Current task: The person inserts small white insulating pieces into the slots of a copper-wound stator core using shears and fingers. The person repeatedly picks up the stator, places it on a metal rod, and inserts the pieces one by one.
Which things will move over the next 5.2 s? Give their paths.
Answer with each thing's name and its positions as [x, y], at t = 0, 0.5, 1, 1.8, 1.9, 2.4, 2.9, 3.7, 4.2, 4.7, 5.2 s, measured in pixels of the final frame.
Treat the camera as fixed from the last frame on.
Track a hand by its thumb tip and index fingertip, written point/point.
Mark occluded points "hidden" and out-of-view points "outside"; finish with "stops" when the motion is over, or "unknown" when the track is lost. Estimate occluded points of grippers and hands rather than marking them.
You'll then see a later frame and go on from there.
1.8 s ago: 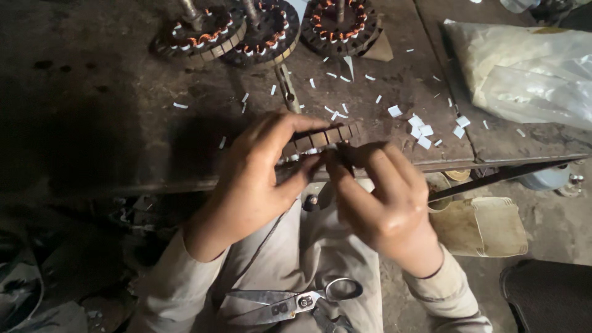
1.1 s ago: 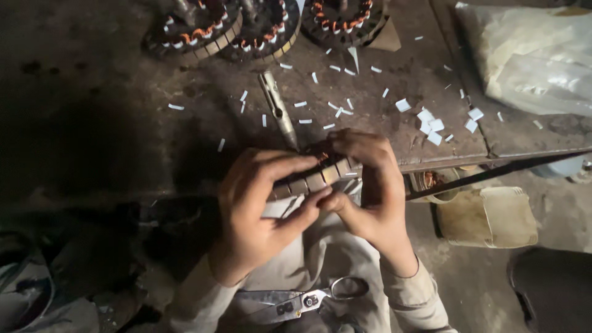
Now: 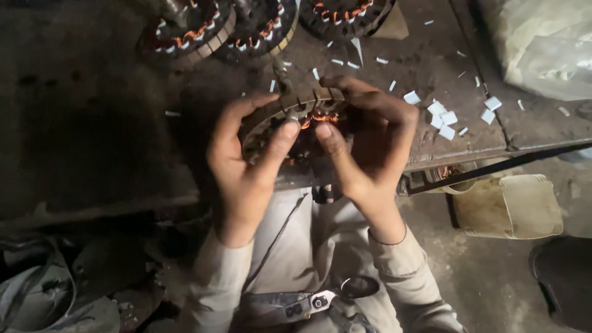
copper-wound stator with metal shaft: [296, 128] [306, 118] [317, 117] [323, 111] [323, 111] [323, 111] [323, 111] [323, 111] [323, 111] [337, 133] [344, 145]
large metal shears: [313, 303] [313, 303] [313, 303] [320, 294] [318, 285] [270, 226] [265, 217] [305, 289] stops
small white insulating piece: hidden hidden hidden hidden hidden [231, 198] [228, 196] [325, 219] [369, 168] [369, 122] [367, 148]
left hand: [294, 126]/[272, 97] [299, 112]/[303, 98] [369, 148]/[389, 136] [344, 187]/[366, 171] [288, 197]/[302, 183] [225, 209]/[220, 201] [221, 204]/[214, 197] [316, 220]/[321, 206] [346, 148]/[341, 133] [342, 132]/[344, 114] [337, 150]/[355, 141]
right hand: [320, 134]/[358, 108] [326, 106]/[341, 87] [359, 270]/[368, 243] [348, 318]/[339, 285] [333, 316]/[334, 286] [271, 276]/[281, 237] [269, 246]/[285, 236] [343, 257]/[342, 238] [378, 171]/[389, 168] [391, 139]/[401, 126] [388, 168]/[392, 153]

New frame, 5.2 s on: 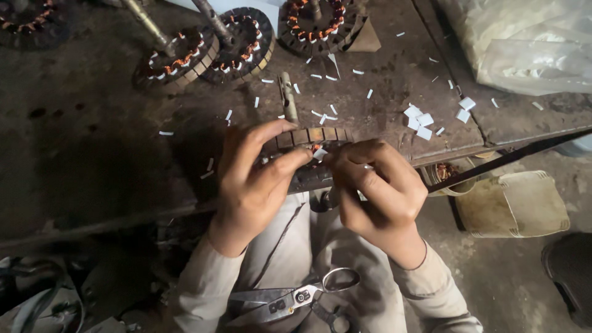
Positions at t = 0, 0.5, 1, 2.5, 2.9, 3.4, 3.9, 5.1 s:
copper-wound stator with metal shaft: [307, 154] [301, 154] [300, 153] [297, 164] [310, 195] [316, 199] [309, 176] [289, 151]
left hand: [296, 159]/[305, 148] [301, 162]/[302, 160] [294, 167]/[293, 163] [320, 189]/[297, 140] [324, 220]/[300, 182] [335, 235]/[313, 194] [323, 194]/[299, 163] [286, 169]/[282, 132]
right hand: [343, 171]/[340, 157] [332, 175]/[319, 154] [338, 184]/[316, 157] [338, 179]/[334, 167] [325, 225]/[339, 164] [328, 234]/[350, 185] [316, 204]/[339, 145] [304, 172]/[315, 155]

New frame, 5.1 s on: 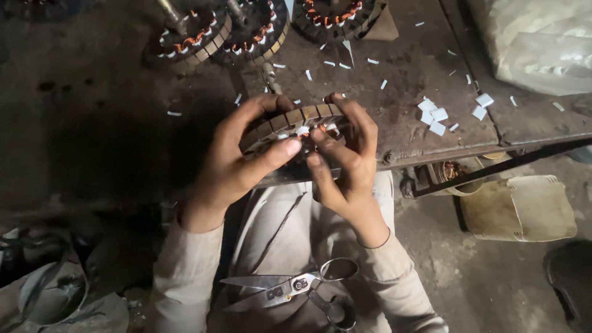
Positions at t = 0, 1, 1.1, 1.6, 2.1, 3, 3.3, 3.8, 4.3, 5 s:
copper-wound stator with metal shaft: [296, 132] [312, 132] [311, 132] [309, 134] [309, 138] [310, 125] [311, 124] [317, 121] [303, 131] [290, 124]
left hand: [292, 147]/[290, 110] [322, 146]/[319, 110] [323, 145]/[319, 109] [318, 144]/[317, 113] [320, 150]/[316, 119] [320, 139]/[315, 107] [320, 137]/[315, 103] [323, 132]/[317, 98] [309, 128]/[298, 94] [288, 104]/[284, 96]
right hand: [310, 154]/[322, 136] [337, 135]/[347, 131] [338, 135]/[347, 131] [330, 143]/[341, 136] [327, 144]/[342, 138] [334, 128]/[345, 123] [334, 128]/[345, 124] [334, 131]/[348, 123] [320, 131]/[341, 118] [305, 109]/[310, 94]

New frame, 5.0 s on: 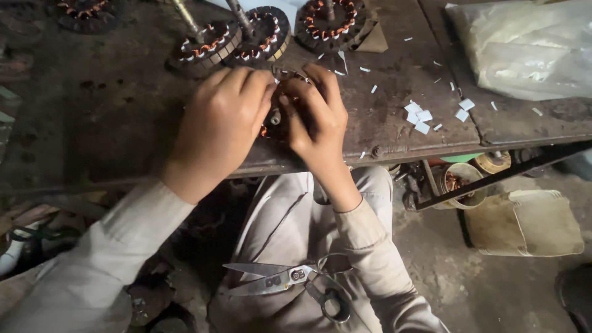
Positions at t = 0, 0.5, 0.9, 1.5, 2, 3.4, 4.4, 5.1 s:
copper-wound stator with metal shaft: [273, 109] [278, 107] [274, 103] [283, 104] [283, 105] [286, 104] [279, 122] [270, 134]
small white insulating piece: hidden hidden hidden hidden hidden [266, 67] [336, 110] [287, 133]
left hand: [268, 89]/[265, 82] [264, 83]/[267, 76] [278, 83]/[276, 76] [273, 92]/[277, 75] [274, 89]/[275, 78] [266, 72]/[253, 62] [286, 122]/[274, 87] [274, 138]/[272, 108]
right hand: [288, 100]/[291, 84] [289, 96]/[291, 76] [289, 95]/[292, 70] [296, 91]/[303, 70] [297, 93]/[302, 75] [298, 97]/[311, 74] [344, 115]/[354, 110] [305, 148]/[304, 137]

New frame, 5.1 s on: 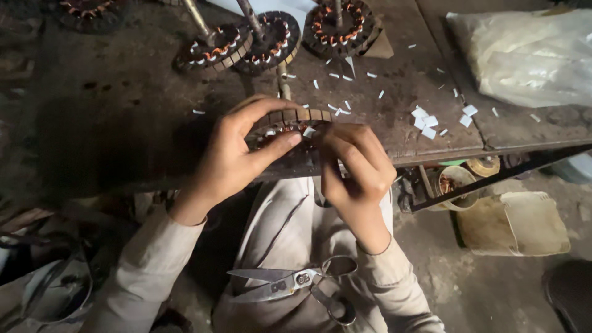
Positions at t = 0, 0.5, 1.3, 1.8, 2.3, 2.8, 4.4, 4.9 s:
copper-wound stator with metal shaft: [290, 133] [297, 132] [307, 137] [300, 148] [305, 165] [320, 142] hidden hidden
large metal shears: [299, 279] [299, 279] [299, 279] [299, 279] [299, 279] [299, 279] [318, 275] [320, 256]
small white insulating piece: [309, 132] [311, 133] [323, 133] [314, 153] [319, 167] [345, 141] hidden hidden
left hand: [295, 138]/[293, 107] [301, 138]/[302, 109] [307, 142]/[313, 111] [304, 161]/[302, 131] [316, 185]/[310, 154] [335, 145]/[326, 121] [409, 126]/[416, 111] unknown
right hand: [327, 147]/[328, 136] [325, 148]/[325, 138] [335, 161]/[323, 132] [312, 165]/[331, 127] [320, 186]/[335, 155] [417, 128]/[427, 115] [330, 313]/[324, 271] unknown

